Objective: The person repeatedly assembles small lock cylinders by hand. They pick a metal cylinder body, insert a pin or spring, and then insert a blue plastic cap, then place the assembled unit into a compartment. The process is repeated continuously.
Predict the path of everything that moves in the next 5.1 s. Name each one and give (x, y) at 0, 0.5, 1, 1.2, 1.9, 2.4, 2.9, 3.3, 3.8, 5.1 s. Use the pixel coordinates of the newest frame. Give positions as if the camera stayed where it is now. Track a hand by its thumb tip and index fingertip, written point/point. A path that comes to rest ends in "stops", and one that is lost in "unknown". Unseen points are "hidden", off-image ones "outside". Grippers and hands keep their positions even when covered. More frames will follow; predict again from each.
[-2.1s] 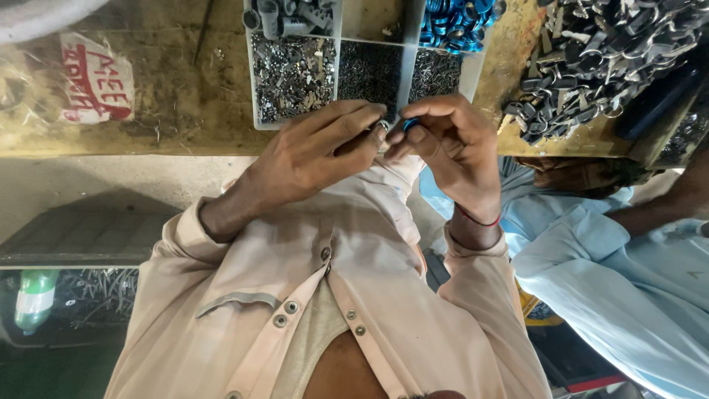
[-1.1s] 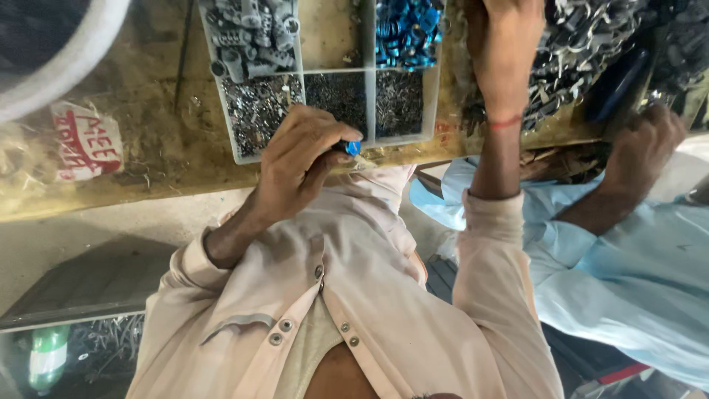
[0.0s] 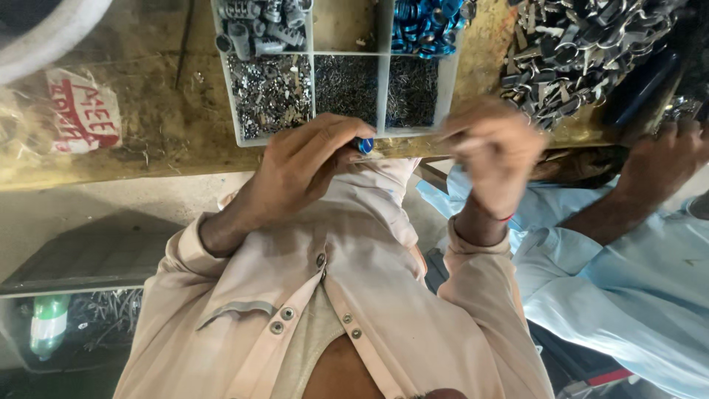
grey metal lock cylinder: (354, 144) (351, 143) (434, 76) (474, 44) stops
blue cap: (364, 145) (361, 145) (435, 84) (469, 56) stops
black-headed key: (449, 137) (387, 140) (442, 89) (464, 69) stops
tiny flat metal piece: hidden hidden hidden hidden (310, 122) (333, 116) (346, 120) (334, 116) (361, 129) (362, 141)
tiny dark spring: hidden hidden hidden hidden hidden hidden (365, 111) (342, 106) (367, 127) hidden
left hand: (357, 151)/(364, 125) (352, 155)/(361, 130) (313, 115)/(312, 100) (278, 117)/(272, 108) (303, 125)/(306, 112) (321, 124)/(329, 102) (339, 122)/(340, 106) (326, 121)/(327, 107) (351, 137)/(356, 119) (356, 144)/(358, 132)
right hand: (458, 133)/(449, 132) (393, 145)/(390, 123) (483, 96)/(507, 60) (457, 91)/(463, 65) (373, 107)/(370, 97) (342, 109)/(348, 96) (364, 112)/(362, 108) (352, 107)/(355, 97) (374, 125)/(358, 129) (410, 121)/(416, 115)

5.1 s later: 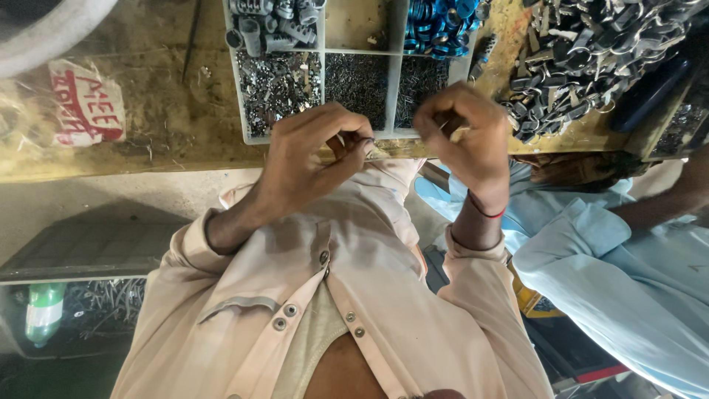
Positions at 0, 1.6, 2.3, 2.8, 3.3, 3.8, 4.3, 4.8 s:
grey metal lock cylinder: hidden hidden hidden hidden (344, 70) (364, 132) (361, 141) (359, 139)
left hand: (363, 144)/(366, 132) (339, 168)/(344, 154) (345, 164)/(352, 152) (347, 171)/(352, 162) (339, 175)/(342, 165) (346, 141)/(343, 141) (352, 141)/(342, 140) (353, 145)/(353, 133)
right hand: (418, 122)/(424, 115) (227, 37)/outside outside (184, 29)/(135, 12) (359, 89)/(311, 63) (368, 131)/(366, 113) (377, 151)/(369, 136) (411, 81)/(413, 74)

